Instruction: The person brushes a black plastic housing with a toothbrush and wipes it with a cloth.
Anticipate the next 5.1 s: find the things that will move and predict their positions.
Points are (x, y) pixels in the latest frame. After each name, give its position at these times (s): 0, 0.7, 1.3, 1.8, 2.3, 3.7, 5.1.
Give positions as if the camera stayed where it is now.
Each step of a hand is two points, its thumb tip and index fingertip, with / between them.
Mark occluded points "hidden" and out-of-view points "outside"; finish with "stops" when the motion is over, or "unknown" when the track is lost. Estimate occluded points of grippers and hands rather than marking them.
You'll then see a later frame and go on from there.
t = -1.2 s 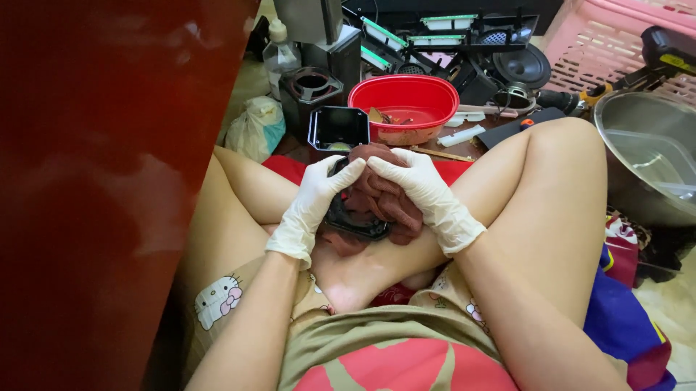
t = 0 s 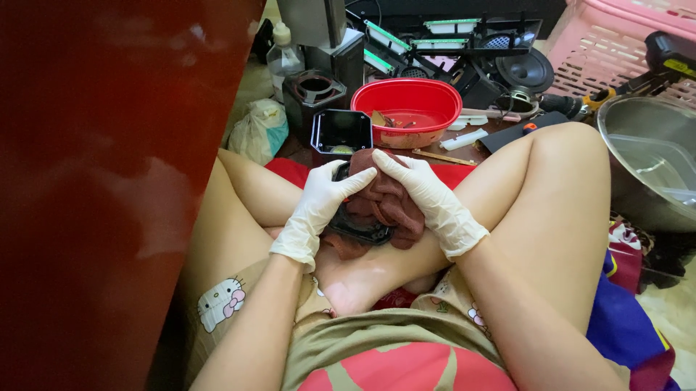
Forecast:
black plastic speaker housing: (357, 212) (358, 204) (359, 191) (359, 189) (356, 187) (359, 162) (455, 151)
brown cloth: (383, 199) (383, 194) (389, 189) (390, 186) (387, 186) (387, 193) (480, 167)
left hand: (379, 177)/(365, 175) (341, 147)/(349, 175) (331, 143)/(344, 173) (327, 146)/(339, 172) (325, 144)/(339, 171) (367, 114)/(344, 134) (464, 108)/(459, 120)
right hand: (376, 154)/(373, 157) (379, 149)/(376, 154) (387, 145)/(382, 146) (385, 132)/(380, 149) (396, 141)/(384, 149) (394, 153)/(389, 144) (527, 126)/(520, 139)

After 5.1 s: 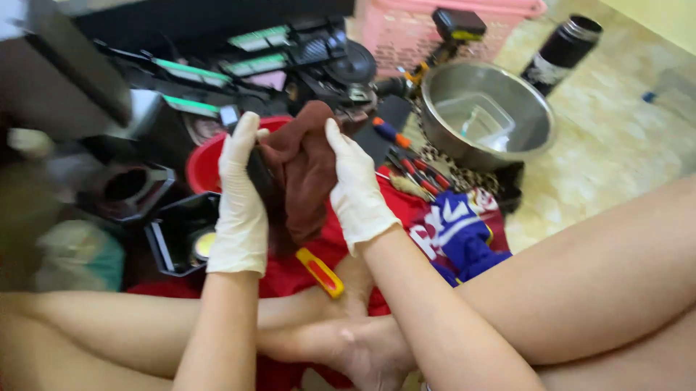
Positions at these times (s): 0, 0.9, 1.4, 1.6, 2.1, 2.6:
black plastic speaker housing: (261, 172) (209, 164) (224, 150) (220, 144) (226, 149) (230, 142)
brown cloth: (303, 169) (244, 161) (242, 174) (243, 164) (251, 163) (255, 163)
left hand: (245, 123)/(251, 134) (189, 115)/(210, 116) (214, 111)/(225, 118) (221, 107)/(225, 117) (218, 111)/(236, 124) (227, 111)/(248, 121)
right hand: (325, 116)/(329, 126) (271, 108)/(265, 108) (228, 116)/(234, 119) (236, 112)/(241, 115) (250, 114)/(253, 118) (264, 118)/(261, 124)

